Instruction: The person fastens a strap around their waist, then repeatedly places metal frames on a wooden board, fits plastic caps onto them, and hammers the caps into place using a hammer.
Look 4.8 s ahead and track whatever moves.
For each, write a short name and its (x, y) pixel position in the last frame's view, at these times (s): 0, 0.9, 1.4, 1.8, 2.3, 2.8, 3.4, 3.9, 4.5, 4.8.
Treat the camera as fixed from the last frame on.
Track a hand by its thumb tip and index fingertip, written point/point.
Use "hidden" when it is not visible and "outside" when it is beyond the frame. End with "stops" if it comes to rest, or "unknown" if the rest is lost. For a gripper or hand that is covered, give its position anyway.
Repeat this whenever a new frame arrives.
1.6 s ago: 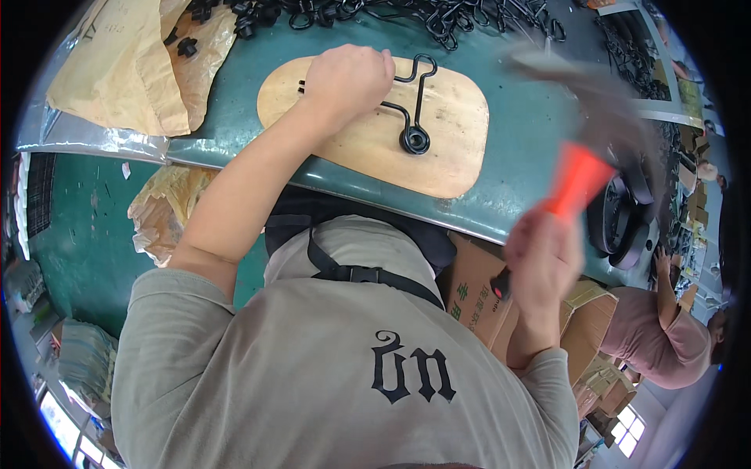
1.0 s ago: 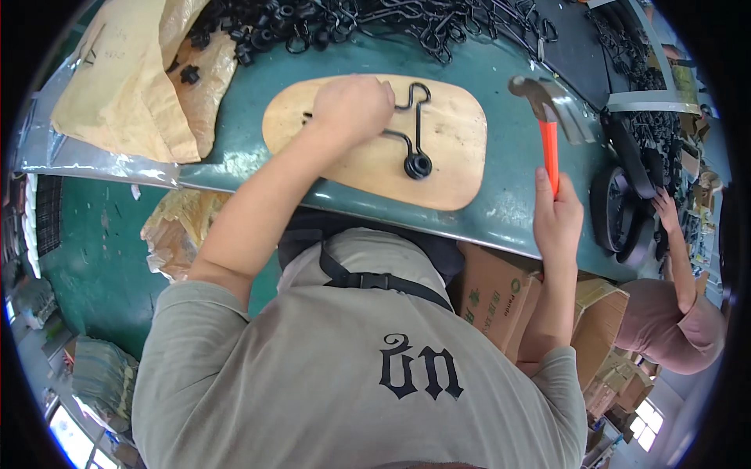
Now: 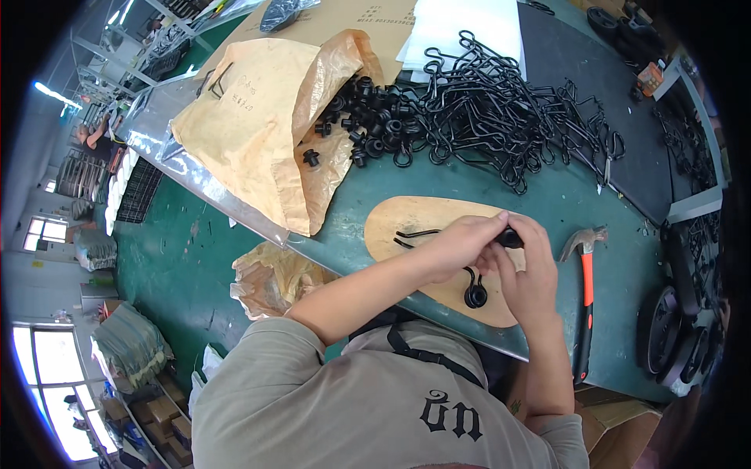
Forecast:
claw hammer with orange and black handle: (588, 293) (588, 293) (583, 289) (666, 343) (620, 267) (573, 264) (596, 295) stops
black bent wire frame: (452, 252) (460, 262) (469, 259) (473, 258) (479, 262) (482, 262) (468, 260) (652, 201) hidden hidden
round black plastic cap: (510, 238) (494, 229) (494, 229) (494, 229) (494, 229) (494, 229) (494, 229) hidden hidden hidden
left hand: (501, 211)/(501, 240) (469, 227)/(447, 241) (453, 208)/(446, 195) (452, 208)/(443, 190) (454, 210)/(445, 183) (456, 213)/(446, 185) (454, 263)/(464, 240) (468, 258)/(476, 230) (439, 252)/(442, 243) (439, 252)/(442, 245)
right hand: (502, 249)/(513, 223) (554, 275)/(574, 254) (579, 298)/(571, 309) (646, 337)/(621, 318) (577, 289)/(565, 305) (548, 285)/(551, 301) (583, 302)/(596, 299) (652, 202)/(641, 199) (605, 166)/(612, 167) (616, 181)/(621, 183)

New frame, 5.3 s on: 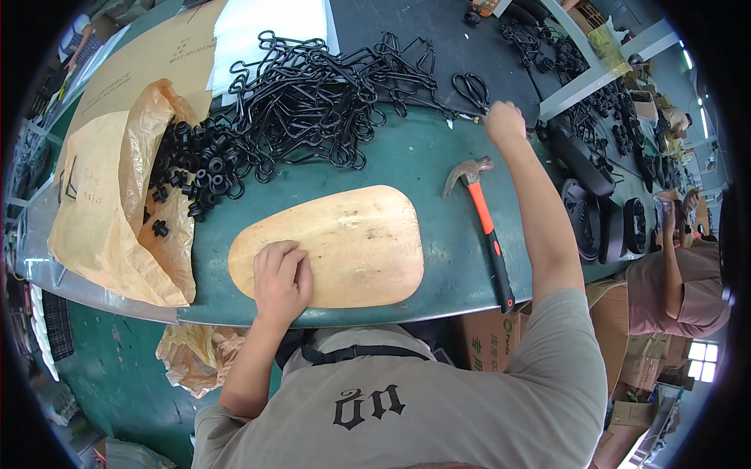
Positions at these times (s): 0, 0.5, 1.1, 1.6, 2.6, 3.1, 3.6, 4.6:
claw hammer with orange and black handle: (487, 224) (487, 224) (487, 224) (487, 224) (487, 224) (487, 224) (493, 223) (556, 369)
black bent wire frame: hidden hidden hidden (405, 133) (301, 254) (334, 237) (333, 240) (339, 236)
black bent wire frame: hidden hidden (431, 136) (426, 139) (416, 146) stops
round black plastic cap: hidden hidden hidden hidden (334, 264) (364, 272) (357, 283) (357, 283)
left hand: (302, 261)/(301, 255) (302, 259)/(301, 253) (303, 258)/(300, 250) (213, 231)/(206, 220) (333, 271)/(330, 238) (321, 208)/(307, 229) (312, 209)/(300, 231) (311, 214)/(304, 222)
right hand: (483, 116)/(491, 111) (397, 78)/(400, 72) (442, 113)/(438, 124) (416, 149)/(411, 120) (340, 276)/(339, 245) (365, 281)/(366, 244) (487, 237)/(504, 230) (473, 363)/(466, 342)

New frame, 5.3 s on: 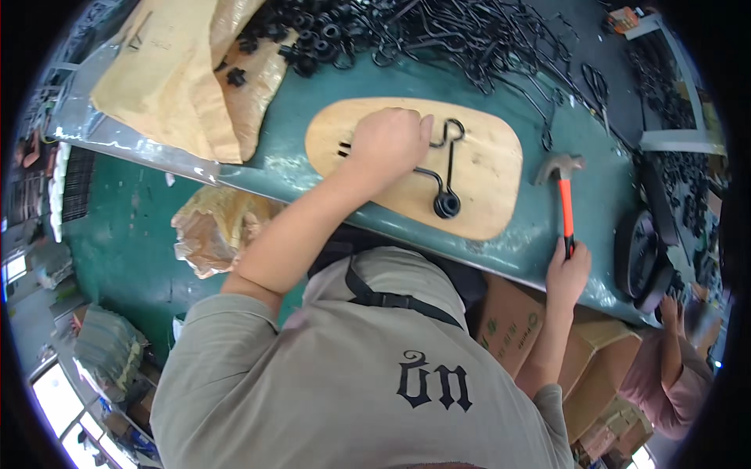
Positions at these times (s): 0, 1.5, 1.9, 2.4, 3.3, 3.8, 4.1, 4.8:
claw hammer with orange and black handle: (568, 225) (565, 225) (568, 223) (681, 226) (560, 158) (567, 209) (572, 220) (571, 232)
left hand: (421, 120)/(401, 132) (427, 125)/(402, 143) (419, 111)/(403, 104) (402, 104)/(384, 80) (409, 115)/(393, 87) (418, 122)/(413, 98) (413, 175)/(427, 145) (298, 94)/(288, 68)
right hand: (560, 242)/(570, 244) (499, 164)/(514, 137) (561, 226)/(568, 230) (674, 223)/(630, 205) (539, 174)/(547, 189) (558, 208)/(563, 219) (557, 219)/(564, 216) (590, 106)/(594, 96)

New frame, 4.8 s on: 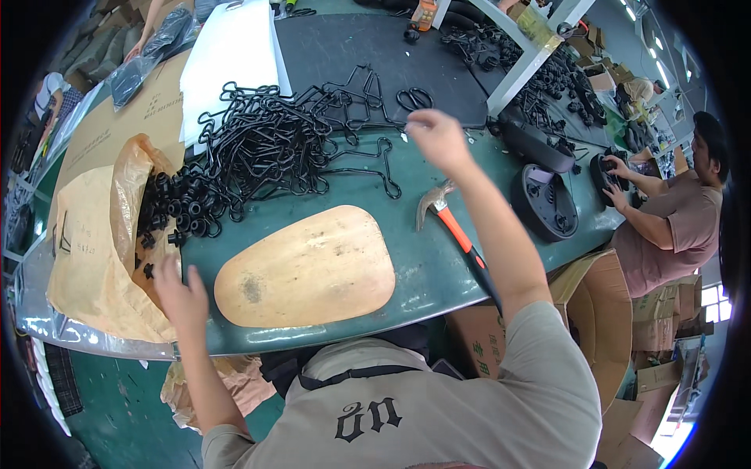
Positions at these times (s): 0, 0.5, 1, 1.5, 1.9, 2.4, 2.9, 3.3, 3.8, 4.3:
claw hammer with orange and black handle: (462, 240) (462, 240) (462, 240) (462, 240) (462, 240) (462, 240) (469, 236) (449, 250) (496, 259) (467, 217)
black bent wire frame: (366, 164) (380, 165) (301, 263) (306, 265) (304, 257) (306, 252) (318, 255) (332, 239) (344, 234) (347, 243)
round black plastic cap: hidden hidden (214, 250) (355, 257) (337, 269) (358, 271) (348, 277) (361, 269) stops
left hand: (191, 270)/(174, 253) (162, 267)/(146, 262) (225, 258)/(215, 250) (294, 263)/(282, 254) (276, 227)/(267, 256) (285, 229)/(273, 251) (300, 223)/(291, 241) (303, 212)/(295, 236) (313, 207)/(310, 231) (319, 217)/(311, 241)
right hand: (407, 130)/(410, 116) (385, 175)/(383, 168) (319, 282)/(311, 273) (349, 272)/(349, 249) (345, 284)/(341, 252) (342, 287)/(335, 257) (456, 234)/(469, 233) (442, 257)/(443, 271) (451, 279)/(443, 277) (457, 218)/(467, 227)

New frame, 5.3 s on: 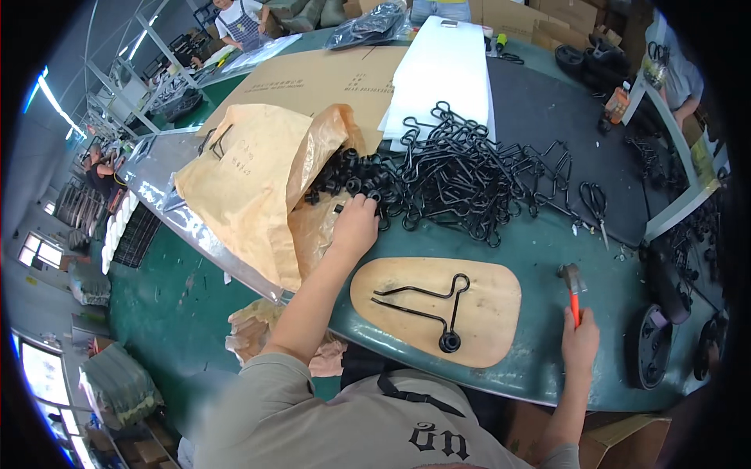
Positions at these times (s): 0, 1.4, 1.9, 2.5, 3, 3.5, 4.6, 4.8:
claw hammer with orange and black handle: (576, 319) (580, 321) (585, 328) (561, 325) (550, 305) (550, 307) (578, 335) (578, 335)
black bent wire frame: (432, 308) (451, 308) (451, 311) (458, 305) (465, 305) (471, 308) (468, 315) (601, 231)
round black plastic cap: (449, 341) (453, 343) (457, 343) (457, 343) (457, 343) (457, 343) (488, 359) hidden
round black plastic cap: hidden (477, 282) (475, 284) (475, 284) (475, 284) (475, 284) (499, 291) hidden
left hand: (375, 221)/(372, 208) (464, 289)/(451, 290) (458, 278)/(444, 282) (437, 257)/(426, 247) (439, 260)/(425, 242) (442, 265)/(434, 246) (456, 326)/(459, 298) (455, 317)/(458, 290)
right hand: (571, 309)/(578, 318) (475, 298)/(488, 257) (573, 342)/(593, 335) (556, 321)/(553, 328) (552, 312)/(546, 324) (543, 324)/(547, 331) (489, 329)/(484, 329) (600, 233)/(598, 229)

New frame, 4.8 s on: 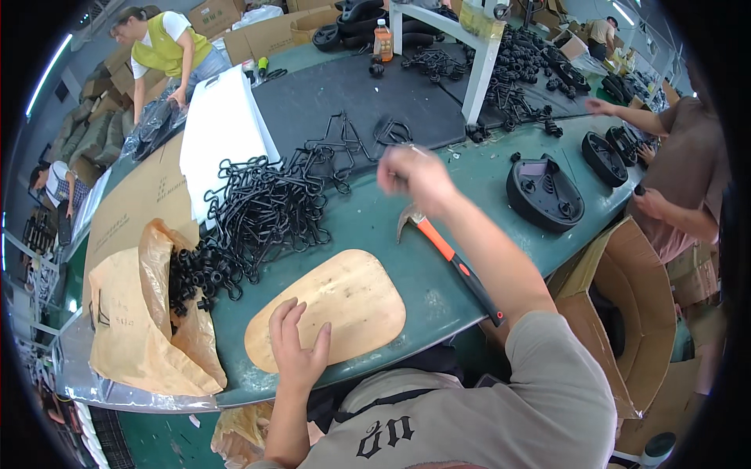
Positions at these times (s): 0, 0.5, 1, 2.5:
left hand: (323, 328)/(301, 307) (307, 348)/(297, 335) outside (151, 468)/outside
right hand: (389, 163)/(390, 160) (396, 267)/(394, 258) (431, 291)/(429, 288) (440, 282)/(439, 280)

